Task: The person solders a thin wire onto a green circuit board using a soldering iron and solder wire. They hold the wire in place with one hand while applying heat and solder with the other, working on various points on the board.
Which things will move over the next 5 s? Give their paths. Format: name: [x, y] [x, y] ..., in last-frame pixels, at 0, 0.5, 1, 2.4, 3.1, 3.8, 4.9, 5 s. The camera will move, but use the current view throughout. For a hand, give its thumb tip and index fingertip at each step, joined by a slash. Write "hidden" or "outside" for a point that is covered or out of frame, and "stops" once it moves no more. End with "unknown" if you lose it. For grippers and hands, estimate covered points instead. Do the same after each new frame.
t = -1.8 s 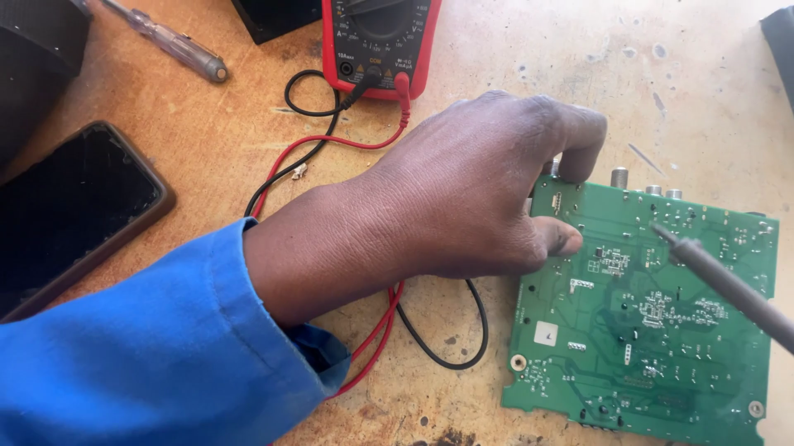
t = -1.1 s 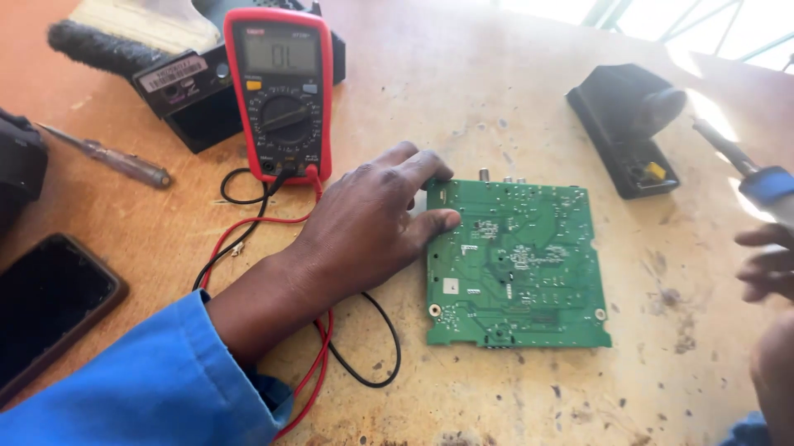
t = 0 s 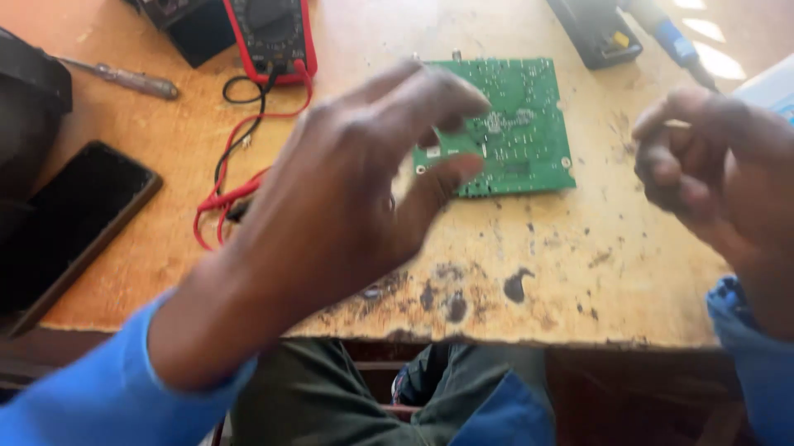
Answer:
thin silver solder wire: hidden hidden hidden [524, 437] [521, 147] [581, 66] [569, 80] [558, 64]
small clear plastic packet: hidden hidden hidden hidden [504, 148] [518, 160] hidden hidden
left hand: [484, 162]/[476, 126] [486, 407]/[497, 351] [497, 310]/[512, 280] outside/[538, 402] [505, 127]/[507, 93] [527, 167]/[520, 131] [550, 100]/[533, 131] [487, 101]/[535, 99]
right hand: [685, 103]/[644, 135] [505, 427]/[499, 411] [519, 266]/[521, 271] outside [548, 141]/[535, 135] [595, 76]/[567, 91] [588, 82]/[577, 83] [586, 66]/[576, 86]

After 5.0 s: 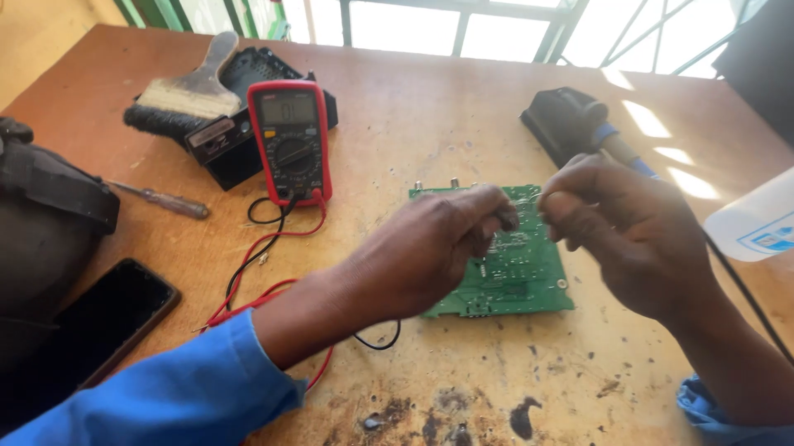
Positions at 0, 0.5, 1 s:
thin silver solder wire: [527, 201] [498, 241] [462, 193]
left hand: [469, 228]/[511, 228] [488, 224]/[431, 246] [438, 204]/[418, 212]
right hand: [551, 203]/[545, 216] [528, 243]/[535, 286] [649, 181]/[623, 205]

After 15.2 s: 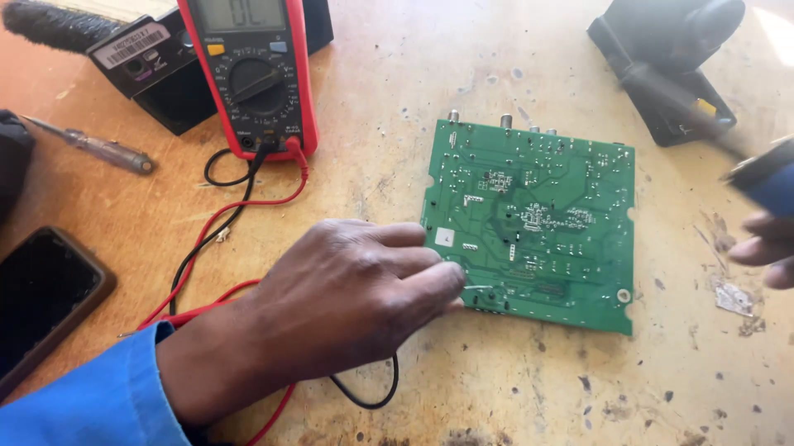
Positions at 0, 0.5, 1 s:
thin silver solder wire: [475, 287] [461, 240] [444, 225]
left hand: [464, 291]/[415, 301] [449, 249]/[408, 271] [437, 249]/[406, 265]

